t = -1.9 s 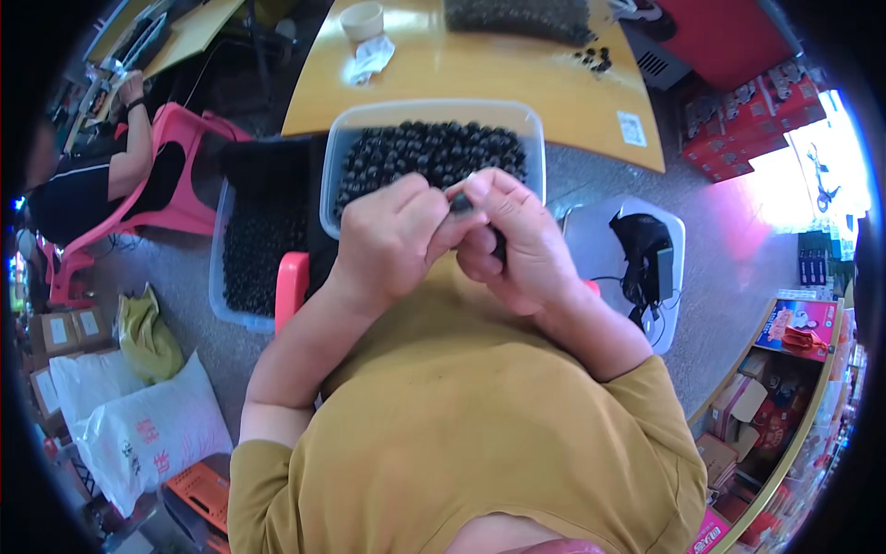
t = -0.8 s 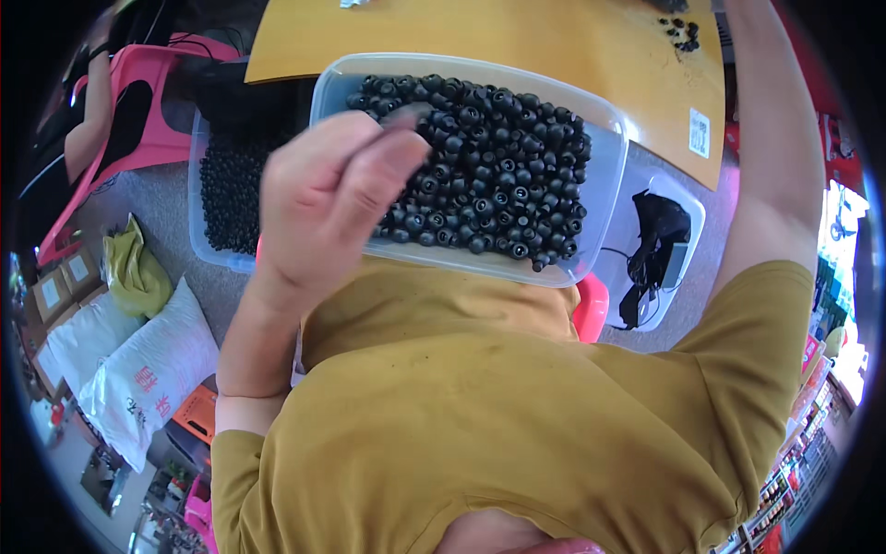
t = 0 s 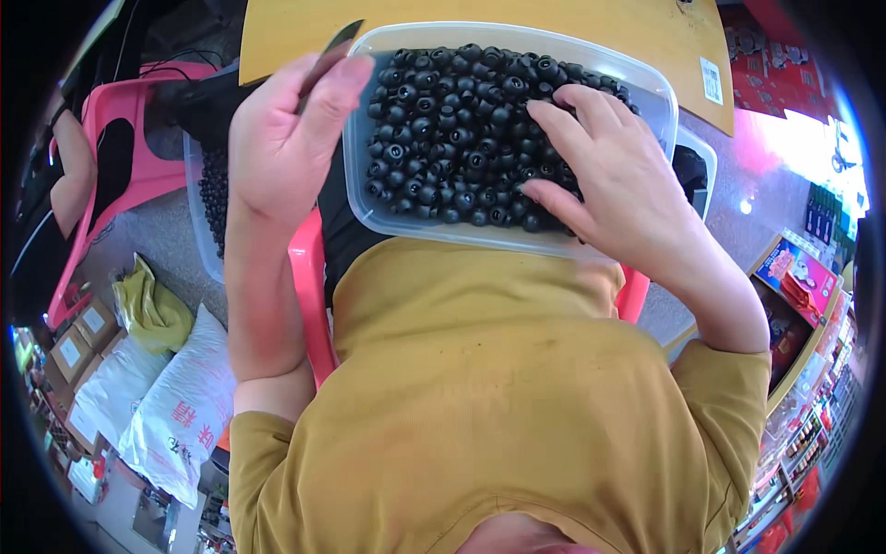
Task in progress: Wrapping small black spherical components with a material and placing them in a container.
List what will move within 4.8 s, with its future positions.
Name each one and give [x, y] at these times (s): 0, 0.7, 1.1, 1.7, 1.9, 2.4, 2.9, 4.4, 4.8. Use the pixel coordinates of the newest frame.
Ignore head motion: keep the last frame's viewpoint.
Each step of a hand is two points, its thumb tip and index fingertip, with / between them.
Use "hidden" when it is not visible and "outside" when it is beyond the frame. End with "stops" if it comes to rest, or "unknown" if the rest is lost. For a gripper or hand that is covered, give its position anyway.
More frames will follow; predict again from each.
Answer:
small metal blade: [330, 55] [365, 123] [346, 144] [586, 149] [567, 170] [611, 312] [575, 325] [572, 353] [576, 307]
black plastic ball: hidden hidden [562, 149] [544, 121] [572, 166] [631, 323] [610, 353] [602, 376] [589, 311]
left hand: [358, 66]/[359, 54] [376, 143]/[356, 141] [360, 155]/[334, 149] [554, 208]/[525, 163] [532, 222]/[522, 191] [582, 374]/[566, 305] [608, 357]/[564, 324] [594, 359]/[519, 378] [587, 307]/[523, 324]
right hand: [554, 170]/[548, 108] [560, 103]/[547, 96] [564, 121]/[541, 97] [571, 137]/[541, 131] [605, 156]/[563, 139] [678, 321]/[624, 290] [669, 333]/[613, 331] [656, 345]/[598, 360] [630, 274]/[584, 303]

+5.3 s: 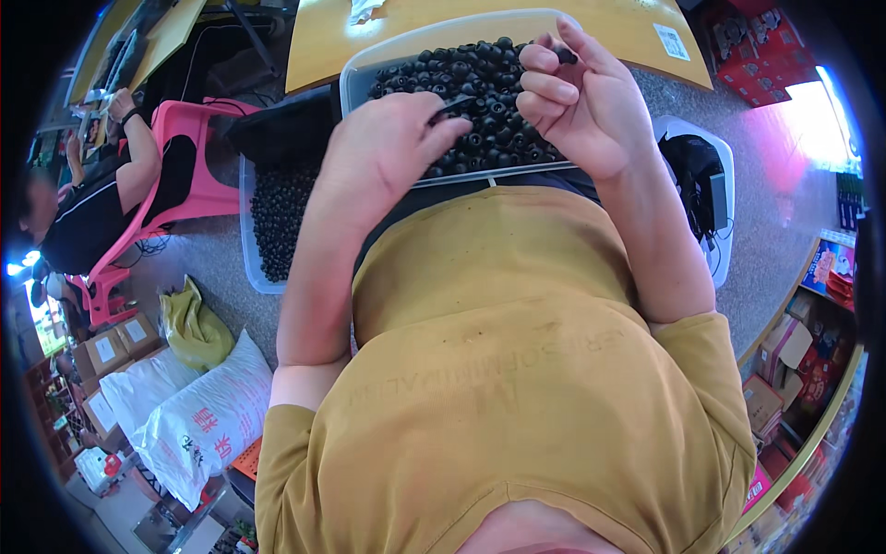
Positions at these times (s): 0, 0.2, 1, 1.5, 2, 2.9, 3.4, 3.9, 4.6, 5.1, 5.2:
small metal blade: [454, 107] [483, 117] [432, 84] [410, 90] [441, 110] [479, 134] [472, 113] [454, 114] [486, 106] [432, 76] [426, 78]
black plastic ball: [565, 57] [547, 74] [526, 141] [523, 150] [541, 158] [534, 154] [529, 158] [548, 91] hidden hidden hidden
black plastic ball: hidden hidden [472, 96] [472, 103] [494, 104] [493, 111] [487, 111] [537, 70] hidden hidden hidden
left hand: [459, 122]/[425, 125] [484, 142]/[456, 132] [477, 114]/[458, 76] [487, 122]/[419, 85] [499, 133]/[451, 111] [506, 130]/[468, 136] [512, 128]/[455, 141] [456, 140]/[425, 136] [477, 120]/[457, 122] [468, 103]/[460, 95] [474, 99]/[465, 88]
right hand: [565, 29]/[540, 34] [543, 37]/[519, 41] [509, 72]/[458, 78] [509, 74]/[469, 89] [523, 72]/[473, 96] [518, 74]/[483, 95] [509, 80]/[474, 103] [549, 40]/[521, 42] [537, 46]/[511, 47] [526, 48]/[502, 48] [508, 61]/[484, 61]

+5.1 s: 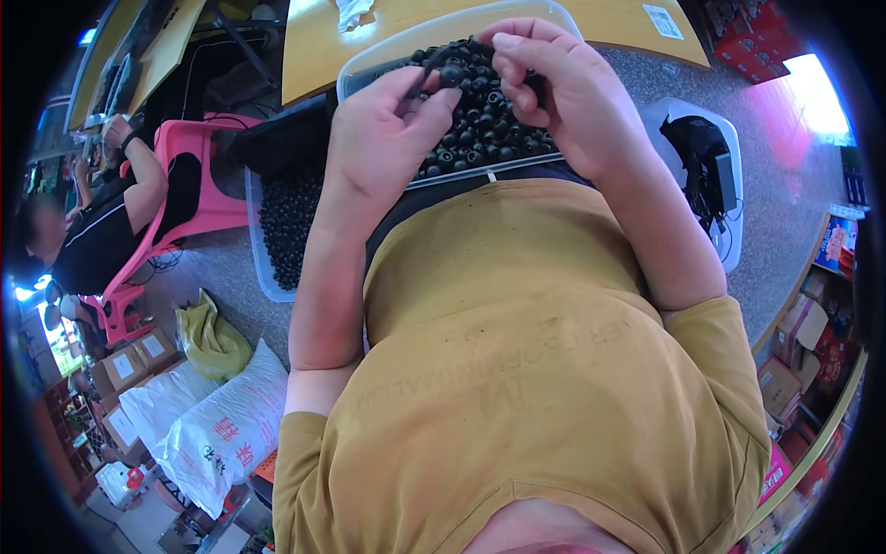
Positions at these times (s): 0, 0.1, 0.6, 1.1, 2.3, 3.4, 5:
small metal blade: [421, 76] [413, 80] [418, 65] [445, 85] [460, 125] [459, 131] [457, 96]
black plastic ball: [451, 76] [454, 70] [480, 90] [473, 96] [466, 100] [469, 114] [523, 43]
left hand: [458, 101]/[451, 93] [462, 97]/[453, 86] [417, 97]/[421, 100] [456, 114]/[454, 118] [488, 132]/[441, 139] [499, 131]/[443, 145] [460, 110]/[437, 107]
right hand: [510, 39]/[487, 42] [492, 55]/[469, 57] [501, 106]/[480, 73] [502, 110]/[467, 82] [492, 72]/[439, 88] [493, 71]/[445, 99] [536, 22]/[536, 44]

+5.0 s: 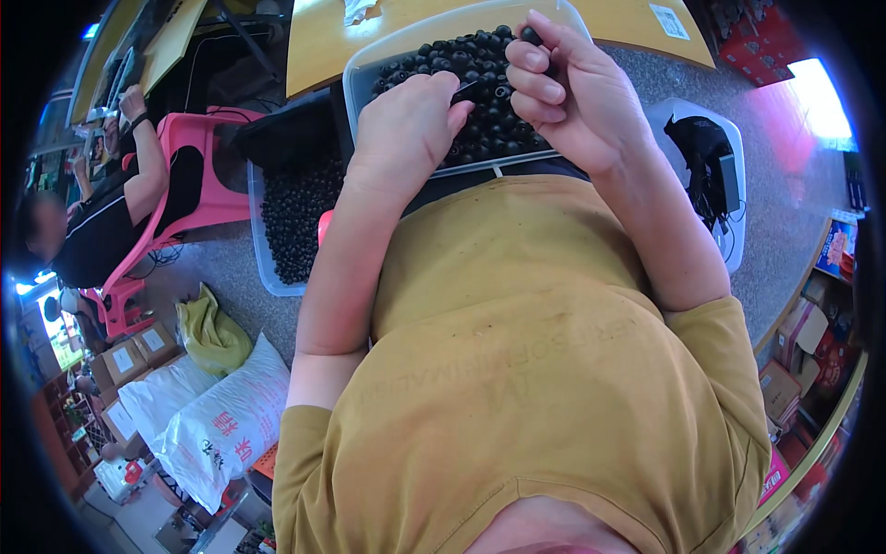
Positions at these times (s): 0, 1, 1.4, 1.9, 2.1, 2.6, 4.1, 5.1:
small metal blade: [464, 90] [455, 76] [476, 103] [491, 119] [497, 133] [491, 121] [471, 75] [457, 75]
black plastic ball: hidden [507, 83] [495, 96] [486, 107] [488, 114] [487, 109] hidden hidden
left hand: [467, 104]/[444, 101] [501, 116]/[458, 89] [526, 124]/[474, 110] [525, 121]/[469, 132] [526, 132]/[463, 140] [523, 130]/[456, 144] [474, 90]/[460, 77] [497, 107]/[443, 61]
right hand: [545, 17]/[545, 39] [537, 47]/[473, 66] [523, 54]/[474, 84] [509, 66]/[474, 98] [504, 66]/[468, 102] [506, 67]/[477, 108] [601, 15]/[578, 28] [514, 60]/[478, 70]

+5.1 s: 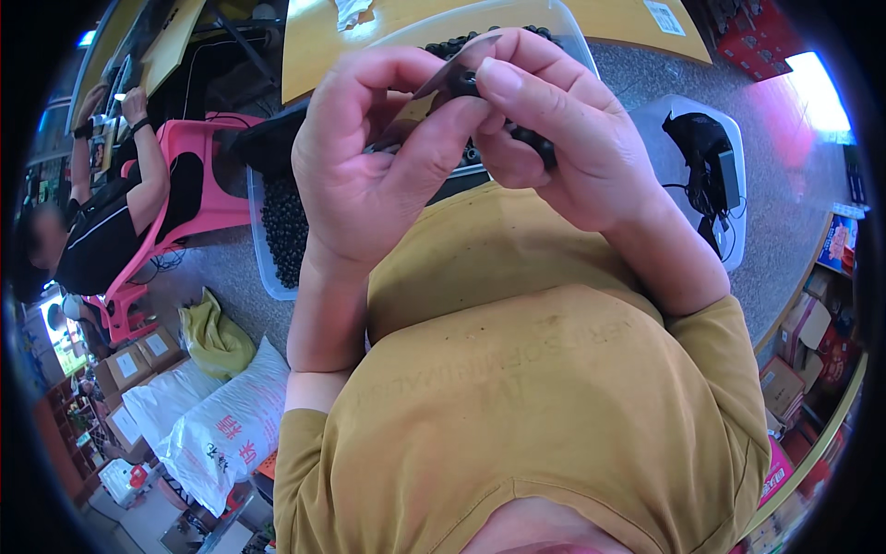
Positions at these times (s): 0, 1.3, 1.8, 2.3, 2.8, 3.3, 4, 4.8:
small metal blade: [443, 80] [491, 118] [490, 120] [482, 105] [488, 117] [448, 95] [433, 67] [469, 110]
black plastic ball: [465, 83] [485, 96] [484, 98] [485, 102] [479, 106] [538, 37] hidden hidden
left hand: [484, 111]/[429, 67] [515, 120]/[469, 128] [515, 120]/[464, 129] [509, 130]/[439, 136] [505, 131]/[437, 140] [458, 105]/[429, 108] [439, 87]/[425, 87] [482, 121]/[466, 112]
right hand: [500, 63]/[465, 74] [512, 53]/[479, 87] [511, 56]/[484, 90] [502, 55]/[476, 91] [486, 64]/[482, 112] [547, 18]/[555, 51] [496, 39]/[495, 69] [544, 9]/[540, 38]

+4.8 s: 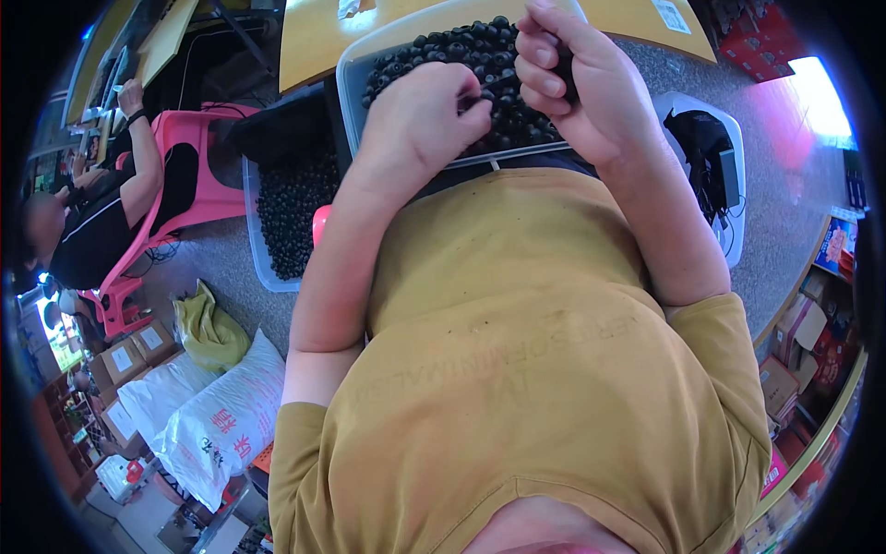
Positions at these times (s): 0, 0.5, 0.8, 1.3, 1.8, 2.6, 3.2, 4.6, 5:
small metal blade: [471, 100] [401, 33] [423, 47] [468, 71] [474, 82] [478, 85] [475, 80] [423, 54] [435, 59]
black plastic ball: hidden [462, 43] [474, 62] hidden hidden hidden hidden hidden hidden
black plastic ball: hidden [444, 65] [461, 80] [494, 76] [490, 82] [489, 85] [483, 78] hidden hidden
black plastic ball: hidden hidden hidden hidden hidden hidden hidden [466, 60] [490, 72]
left hand: [484, 111]/[467, 102] [413, 53]/[432, 38] [441, 64]/[451, 55] [510, 98]/[469, 85] [498, 94]/[459, 98] [504, 102]/[449, 111] [504, 93]/[456, 103] [475, 89]/[466, 26] [492, 96]/[466, 22]
right hand: outside/[547, 28] [496, 57]/[465, 62] [501, 30]/[479, 56] [518, 41]/[497, 67] [516, 40]/[454, 73] [517, 44]/[464, 74] [509, 41]/[467, 72] [506, 39]/[447, 59] [517, 36]/[478, 75]

